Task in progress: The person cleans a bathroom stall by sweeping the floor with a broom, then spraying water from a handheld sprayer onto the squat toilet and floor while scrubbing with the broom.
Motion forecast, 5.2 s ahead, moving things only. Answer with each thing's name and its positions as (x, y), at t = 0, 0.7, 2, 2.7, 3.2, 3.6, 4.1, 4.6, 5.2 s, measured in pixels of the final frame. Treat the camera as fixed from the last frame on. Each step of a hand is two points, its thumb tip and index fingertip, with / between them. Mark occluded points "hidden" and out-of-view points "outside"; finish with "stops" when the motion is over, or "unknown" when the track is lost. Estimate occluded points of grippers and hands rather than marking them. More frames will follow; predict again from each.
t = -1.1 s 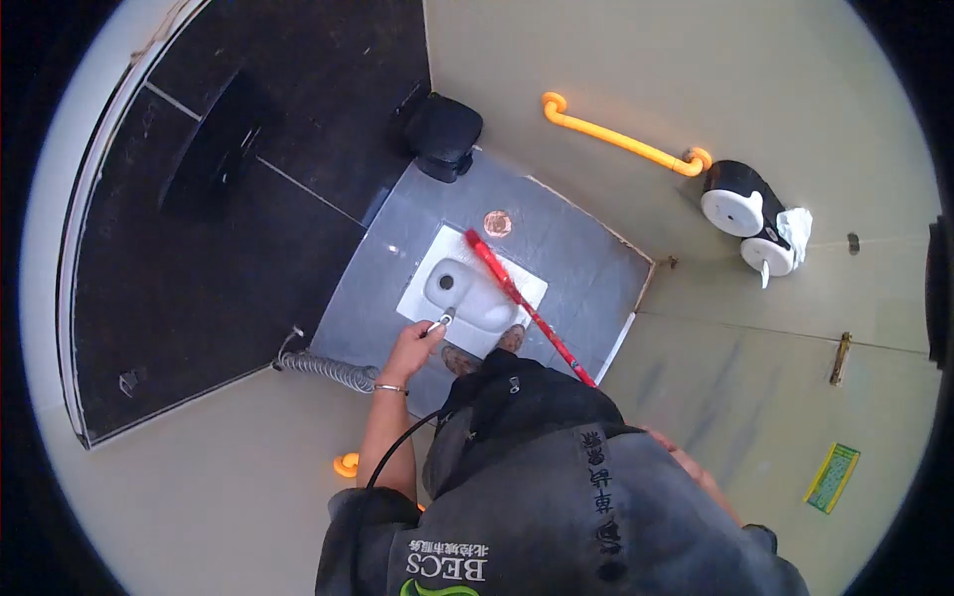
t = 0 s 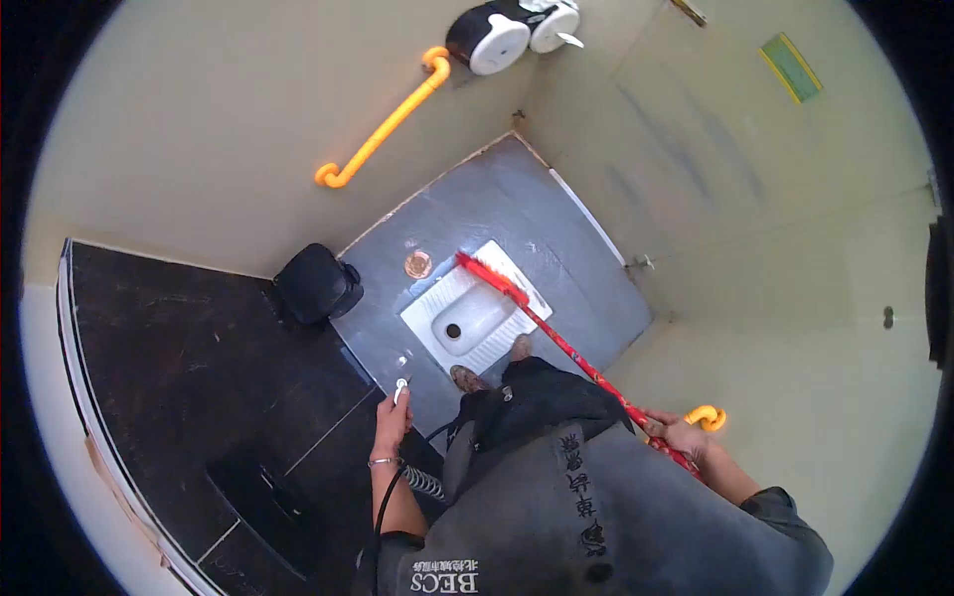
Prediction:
red broom: (540, 322) (614, 340) (564, 419) (549, 434) (523, 402) (573, 314) (595, 295) (455, 384) (535, 314)
metal handheld sprayer with coiled hose: (400, 392) (376, 381) (365, 344) (371, 351) (361, 366) (373, 367) (446, 439) (475, 486) (530, 471)
left hand: (406, 390)/(412, 401) (380, 382)/(391, 391) (361, 347)/(370, 361) (372, 348)/(376, 365) (359, 364)/(367, 380) (373, 366)/(384, 379) (450, 437)/(461, 436) (476, 483)/(488, 481) (535, 469)/(534, 470)
right hand: (647, 429)/(640, 414) (615, 424)/(618, 411) (538, 510)/(558, 485) (545, 547)/(543, 548) (562, 459)/(569, 463) (620, 391)/(620, 389) (667, 352)/(668, 348) (550, 347)/(550, 353) (619, 274)/(589, 270)

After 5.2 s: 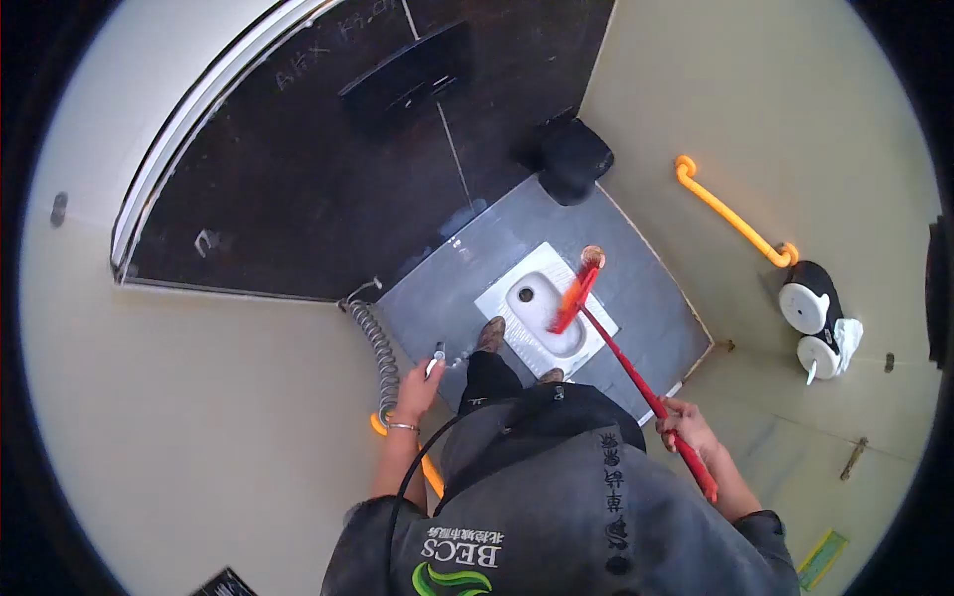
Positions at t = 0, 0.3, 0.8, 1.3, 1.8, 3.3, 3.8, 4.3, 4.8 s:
red broom: (619, 353) (568, 354) (593, 362) (699, 309) (636, 359) (599, 362) (706, 383) (611, 449) (619, 495)
metal handheld sprayer with coiled hose: (435, 361) (440, 411) (450, 397) (501, 356) (487, 282) (530, 274) (508, 278) (530, 294) (533, 277)
left hand: (441, 366)/(432, 367) (449, 417)/(438, 409) (461, 404)/(449, 396) (512, 366)/(499, 354) (493, 289)/(488, 289) (532, 279)/(524, 289) (512, 283)/(506, 291) (528, 301)/(521, 307) (532, 278)/(524, 281)
right hand: (665, 425)/(659, 399) (651, 412)/(632, 392) (665, 411)/(655, 397) (720, 392)/(717, 359) (651, 458)/(656, 424) (584, 474)/(593, 443) (673, 423)/(677, 413) (549, 494)/(563, 481) (551, 549)/(573, 531)

